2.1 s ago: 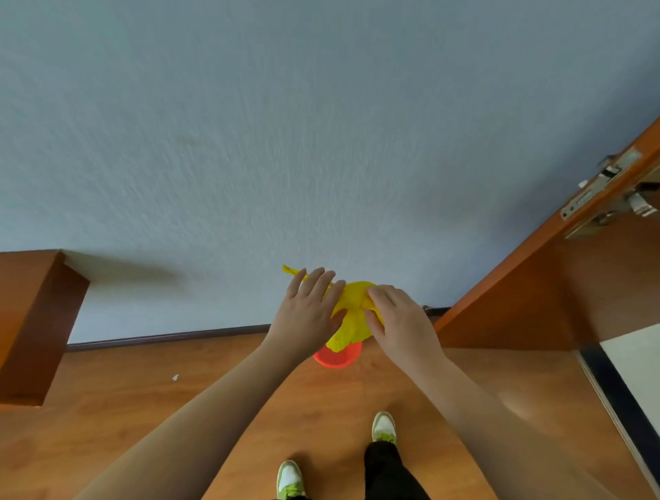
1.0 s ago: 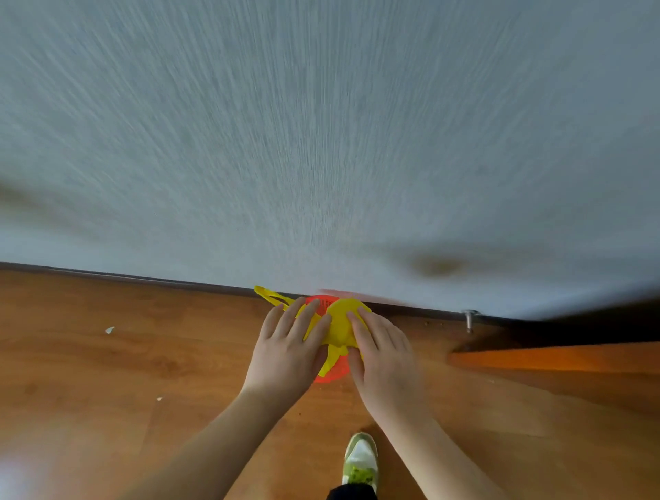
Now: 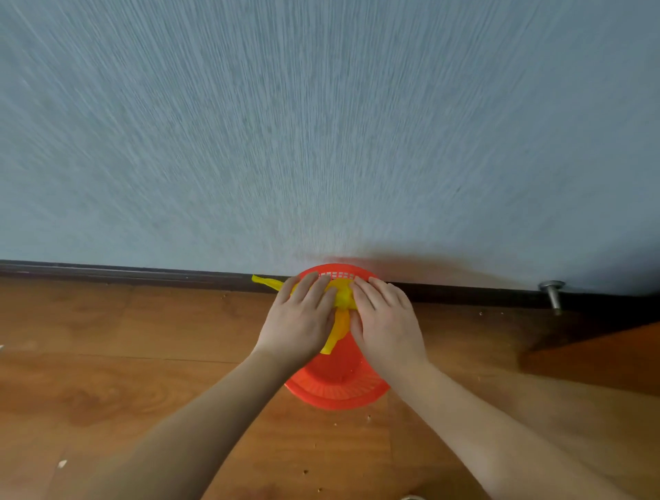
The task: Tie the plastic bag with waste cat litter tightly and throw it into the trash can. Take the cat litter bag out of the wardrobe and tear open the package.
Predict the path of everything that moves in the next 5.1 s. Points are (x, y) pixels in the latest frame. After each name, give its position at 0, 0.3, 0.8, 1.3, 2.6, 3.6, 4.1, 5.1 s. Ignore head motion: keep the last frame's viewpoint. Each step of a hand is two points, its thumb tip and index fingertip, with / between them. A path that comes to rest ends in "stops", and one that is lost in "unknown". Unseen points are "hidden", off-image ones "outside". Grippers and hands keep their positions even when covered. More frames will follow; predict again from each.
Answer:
tied yellow plastic bag: (342, 307) (336, 325) (340, 339) hidden hidden hidden hidden hidden
left hand: (329, 307)/(325, 292) (324, 320)/(323, 307) (339, 336)/(329, 306) (356, 307)/(322, 233) unknown
right hand: (356, 310)/(357, 286) (353, 325)/(355, 304) (353, 334)/(359, 313) (412, 295)/(424, 232) unknown

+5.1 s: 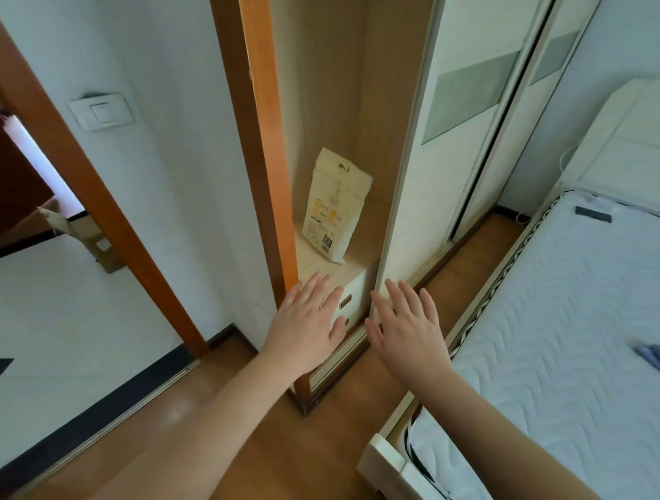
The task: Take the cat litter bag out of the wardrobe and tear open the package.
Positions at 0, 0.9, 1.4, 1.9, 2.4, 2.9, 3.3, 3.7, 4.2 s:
cream and yellow cat litter bag: (335, 206) (335, 206) (335, 206) (335, 206) (330, 212) (323, 220) (325, 232) (344, 251) (390, 259)
left hand: (346, 314)/(344, 280) (367, 189)/(356, 175) (360, 167)/(351, 158) (344, 167)/(340, 149) (338, 171)/(351, 152) (333, 180)/(342, 165) (322, 181)/(323, 185) (346, 196)/(342, 195) (414, 188)/(410, 190)
right hand: (369, 318)/(377, 295) (397, 212)/(399, 194) (378, 177)/(379, 163) (362, 176)/(366, 158) (353, 173)/(361, 156) (360, 187)/(353, 188) (362, 196)/(355, 198) (394, 207)/(388, 212) (466, 210)/(468, 214)

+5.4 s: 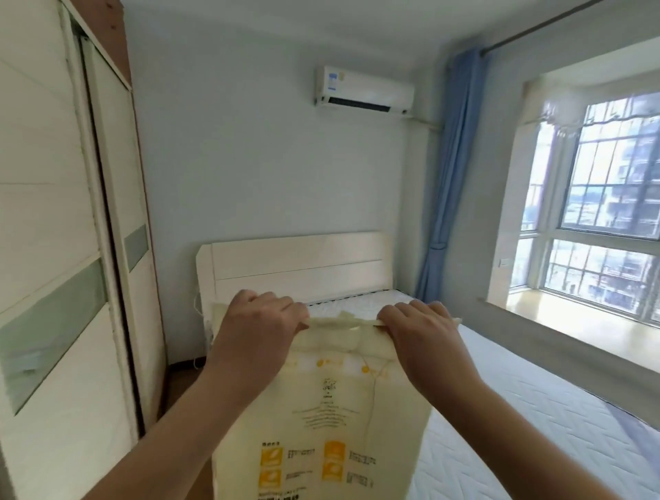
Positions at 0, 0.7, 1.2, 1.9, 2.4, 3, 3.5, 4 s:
cream and yellow cat litter bag: (322, 418) outside outside outside outside outside outside outside
left hand: (303, 326)/(300, 326) outside outside outside outside outside outside outside
right hand: (390, 336)/(382, 334) outside outside outside outside outside outside outside

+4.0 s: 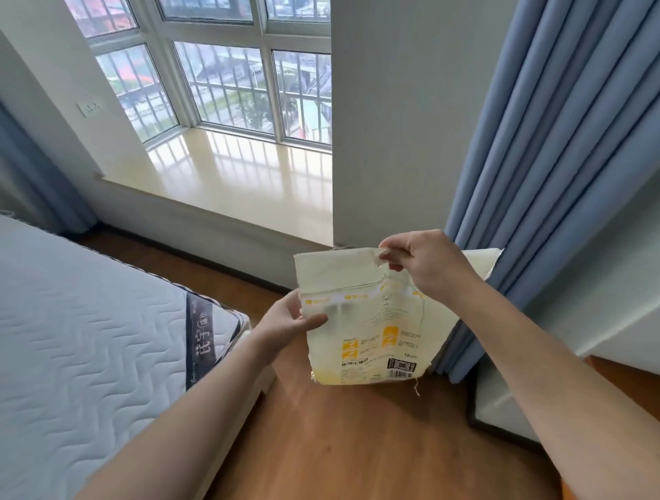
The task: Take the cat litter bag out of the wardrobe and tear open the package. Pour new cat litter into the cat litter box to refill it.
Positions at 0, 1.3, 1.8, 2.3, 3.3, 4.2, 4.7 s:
cream and yellow cat litter bag: (371, 318) (326, 294) (345, 271) (331, 285) (328, 328) (335, 330) (327, 331)
left hand: (329, 319)/(326, 295) (310, 263)/(303, 272) (332, 289)/(329, 284) (311, 299)/(308, 304) (310, 323)/(308, 323) (288, 333)/(285, 329) (282, 330)/(281, 330)
right hand: (380, 248)/(377, 257) (313, 245)/(311, 246) (340, 246)/(339, 245) (337, 253)/(336, 254) (312, 316)/(313, 319) (321, 312)/(322, 310) (326, 312)/(327, 309)

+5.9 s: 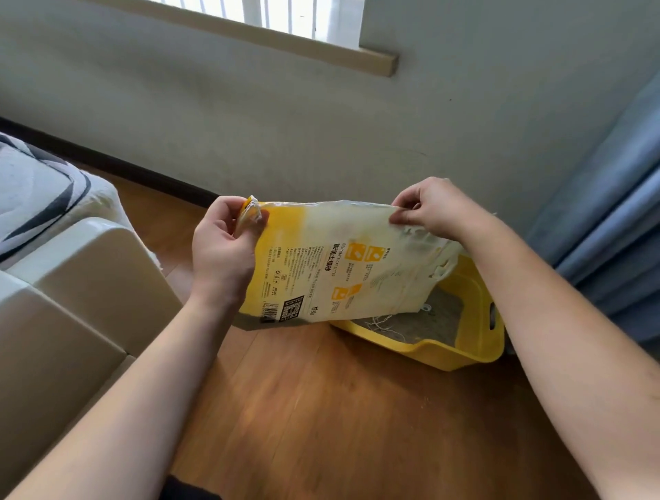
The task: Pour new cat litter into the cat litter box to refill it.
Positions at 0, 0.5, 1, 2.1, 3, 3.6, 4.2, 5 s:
cream and yellow cat litter bag: (356, 263) (360, 261) (349, 263) (388, 252) (394, 255) (393, 253) (403, 259) (413, 245)
left hand: (265, 206)/(260, 210) (281, 205)/(274, 206) (282, 195)/(273, 195) (340, 179)/(331, 181) (356, 179)/(346, 182) (357, 178)/(348, 179) (369, 184)/(359, 183) (363, 177)/(356, 181)
right hand: (389, 219)/(389, 219) (395, 220)/(394, 221) (389, 232)/(387, 231) (431, 221)/(432, 221) (437, 233)/(439, 233) (434, 239)/(438, 241) (446, 240)/(450, 242) (455, 209)/(451, 211)

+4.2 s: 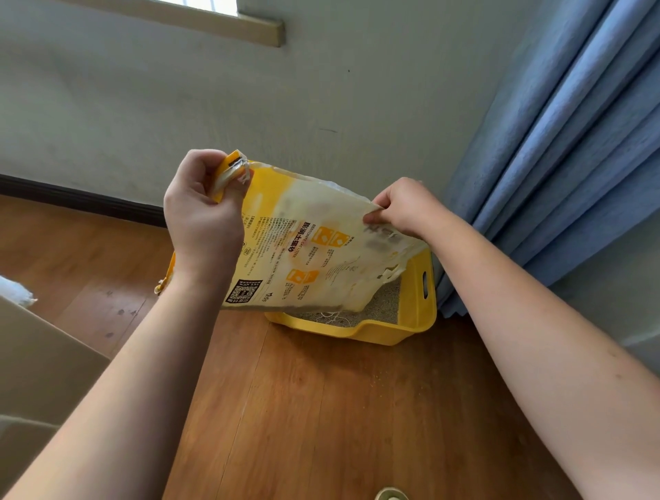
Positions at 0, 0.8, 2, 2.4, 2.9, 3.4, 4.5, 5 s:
cream and yellow cat litter bag: (312, 245) (321, 229) (305, 235) (300, 241) (289, 244) (275, 259) (277, 242) (285, 200)
left hand: (249, 167)/(240, 167) (240, 161)/(233, 165) (197, 168)/(189, 175) (192, 181)/(171, 174) (257, 234)/(239, 209) (251, 211)/(249, 222) (223, 220)/(226, 232) (204, 214)/(206, 229)
right hand: (360, 218)/(364, 220) (364, 185)/(361, 188) (344, 182)/(343, 187) (333, 185)/(334, 193) (298, 184)/(289, 189) (303, 187)/(294, 150) (382, 166)/(384, 173) (383, 77)/(393, 88)

